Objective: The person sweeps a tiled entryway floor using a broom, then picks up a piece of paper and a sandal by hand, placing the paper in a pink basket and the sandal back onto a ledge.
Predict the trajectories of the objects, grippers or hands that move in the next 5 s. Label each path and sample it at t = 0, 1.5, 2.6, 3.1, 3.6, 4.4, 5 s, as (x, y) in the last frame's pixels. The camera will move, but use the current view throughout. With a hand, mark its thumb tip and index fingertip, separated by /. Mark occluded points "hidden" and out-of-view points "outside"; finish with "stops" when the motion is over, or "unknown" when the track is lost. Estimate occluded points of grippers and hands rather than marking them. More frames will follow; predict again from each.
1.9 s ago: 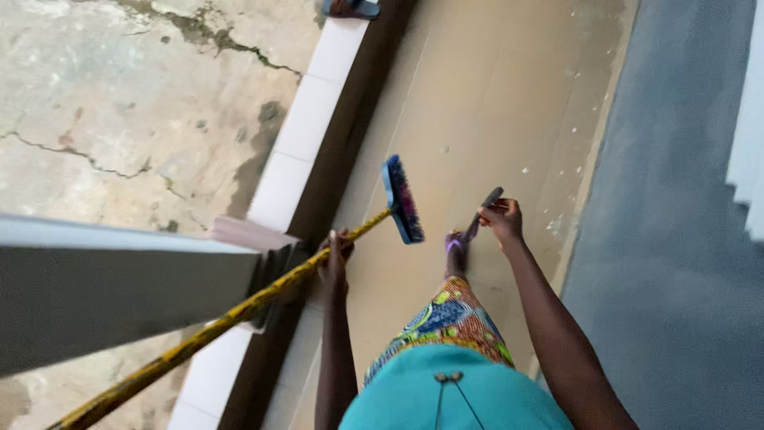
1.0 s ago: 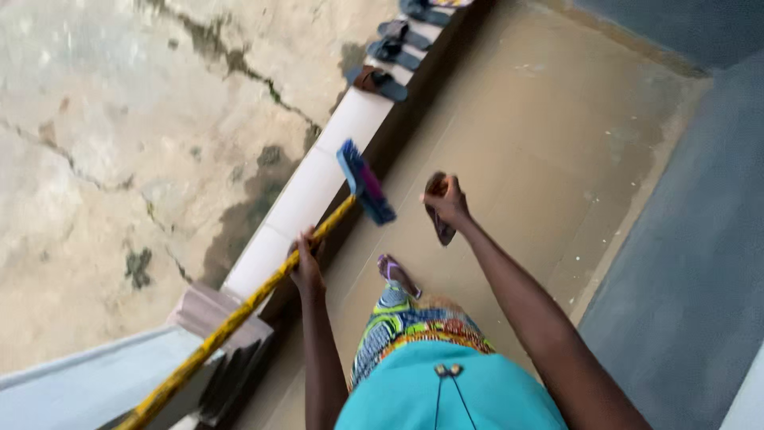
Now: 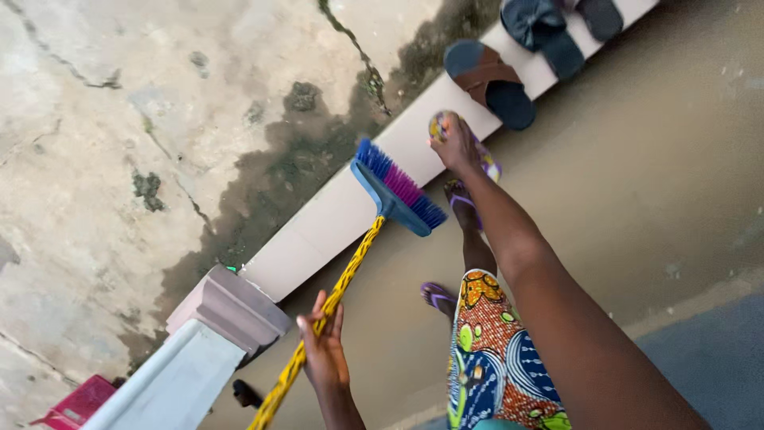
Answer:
broom with yellow handle and blue head: (331, 305) outside outside outside outside outside outside
purple and yellow patterned flip-flop: (466, 147) (449, 132) stops
left hand: (297, 322)/(320, 317) outside/(332, 416) outside outside outside outside outside
right hand: (428, 143)/(445, 125) (397, 240)/(395, 238) (297, 425)/(300, 420) outside outside outside outside

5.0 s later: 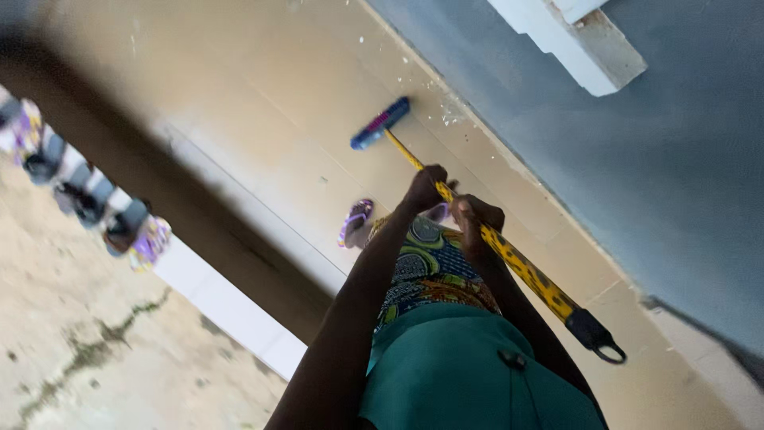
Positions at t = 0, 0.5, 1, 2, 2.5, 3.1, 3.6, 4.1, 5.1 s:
broom with yellow handle and blue head: (439, 188) (445, 143) (474, 137) (481, 98) (406, 74) (416, 102) (457, 157) (410, 157) (372, 194)
left hand: (454, 185)/(441, 186) (455, 138)/(444, 137) (487, 143)/(482, 144) (506, 116)/(496, 114) (423, 83)/(415, 71) (426, 100)/(421, 95) (468, 150)/(460, 151) (416, 151)/(405, 142) (386, 183)/(375, 176)
right hand: (458, 204)/(458, 222) (472, 163)/(477, 176) (490, 128)/(484, 134) (497, 46)/(504, 82) (412, 60)/(427, 85) (424, 91)/(433, 106) (460, 149)/(474, 169) (430, 175)/(430, 178) (374, 207)/(377, 209)

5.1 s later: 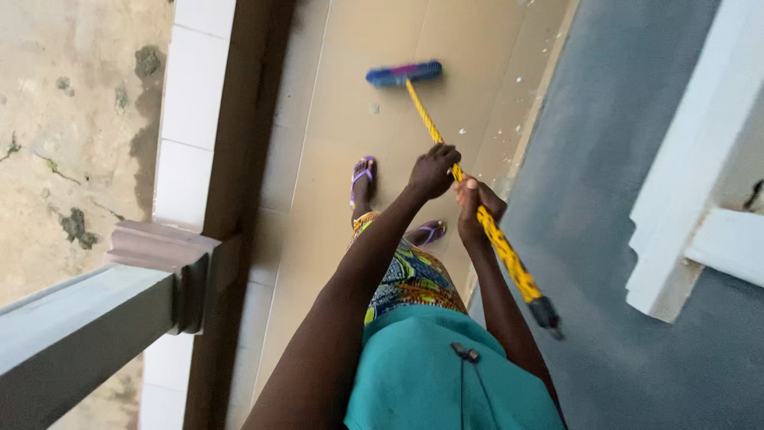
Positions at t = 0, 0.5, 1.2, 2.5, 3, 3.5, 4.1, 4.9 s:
broom with yellow handle and blue head: (455, 170) (432, 181) (374, 174) (278, 90) (256, 107) (247, 68) (241, 105) (280, 152)
left hand: (453, 174)/(456, 161) (441, 199)/(439, 190) (402, 174)/(389, 180) (317, 100)/(319, 92) (294, 117)/(290, 114) (292, 85)/(287, 80) (286, 122)/(283, 120) (312, 164)/(312, 160)
right hand: (475, 182)/(464, 184) (456, 176)/(444, 200) (374, 164)/(369, 192) (231, 80)/(240, 107) (222, 87)/(221, 102) (204, 61)/(214, 62) (192, 81)/(199, 100) (257, 133)/(265, 164)

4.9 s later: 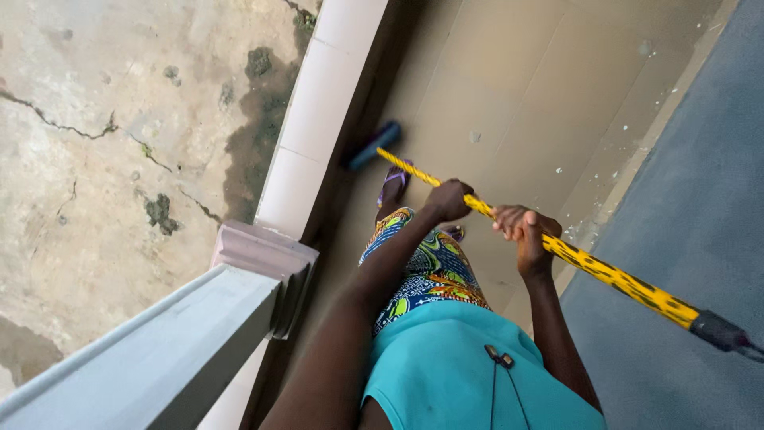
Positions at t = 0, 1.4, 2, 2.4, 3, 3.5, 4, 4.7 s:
broom with yellow handle and blue head: (475, 204) (490, 240) (496, 182) (522, 202) (536, 239) (581, 222) (574, 292) (636, 269)
left hand: (471, 206)/(468, 201) (486, 236)/(480, 230) (499, 188)/(498, 180) (518, 217)/(511, 212) (523, 250)/(521, 243) (569, 224)/(570, 212) (546, 282)/(542, 277) (603, 271)/(594, 261)
right hand: (531, 212)/(520, 237) (533, 259)/(521, 278) (529, 184)/(513, 205) (582, 211)/(558, 233) (596, 243)/(575, 268) (622, 251)/(599, 254) (655, 316)/(632, 335) (726, 302)/(699, 314)

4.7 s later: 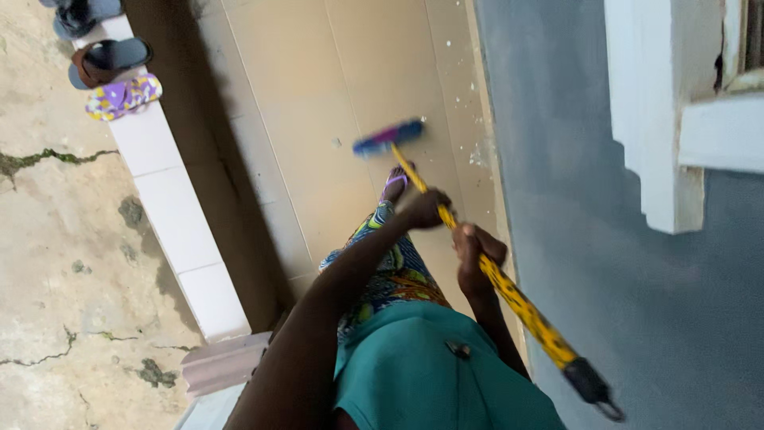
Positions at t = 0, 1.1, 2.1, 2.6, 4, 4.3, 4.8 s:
broom with yellow handle and blue head: (445, 215) (520, 194) (567, 188) (558, 191) (564, 184) (538, 145) (551, 185)
left hand: (455, 215)/(447, 210) (508, 211)/(502, 209) (550, 197)/(542, 191) (541, 195)/(536, 187) (542, 186)/(535, 181) (512, 150)/(517, 135) (534, 194)/(525, 190)
right hand: (467, 230)/(463, 250) (588, 186)/(571, 216) (647, 195)/(623, 220) (629, 207)/(613, 212) (645, 193)/(621, 218) (588, 149)/(568, 168) (625, 179)/(615, 210)

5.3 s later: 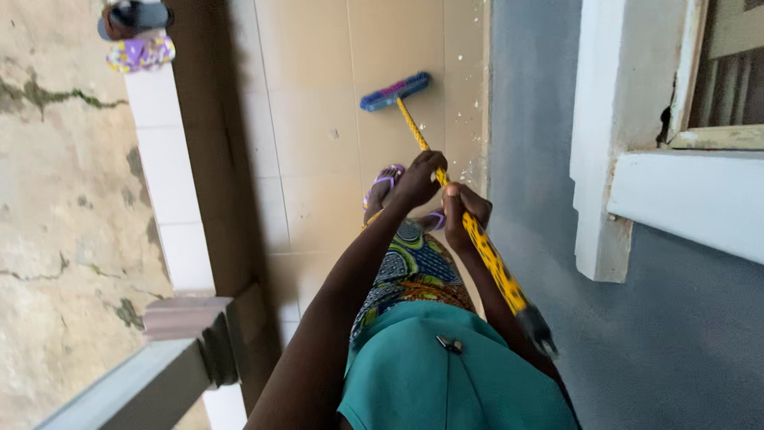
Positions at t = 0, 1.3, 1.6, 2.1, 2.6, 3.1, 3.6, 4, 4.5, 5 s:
broom with yellow handle and blue head: (441, 176) (368, 208) (358, 184) (419, 237) (474, 213) (502, 269) (490, 221) (509, 287) (483, 237) (484, 271)
left hand: (444, 178)/(442, 169) (386, 221)/(389, 212) (386, 179)/(378, 175) (435, 240)/(428, 233) (472, 205)/(476, 192) (505, 263)/(497, 254) (484, 222)/(486, 196) (503, 276)/(502, 270) (479, 224)/(478, 214) (484, 265)/(479, 258)
right hand: (451, 187)/(445, 201) (345, 203)/(349, 228) (336, 203)/(338, 208) (421, 243)/(417, 267) (485, 241)/(476, 252) (538, 291)/(523, 311) (508, 259)/(495, 265) (548, 309)/(537, 330) (502, 271)/(492, 282) (508, 296)/(502, 320)

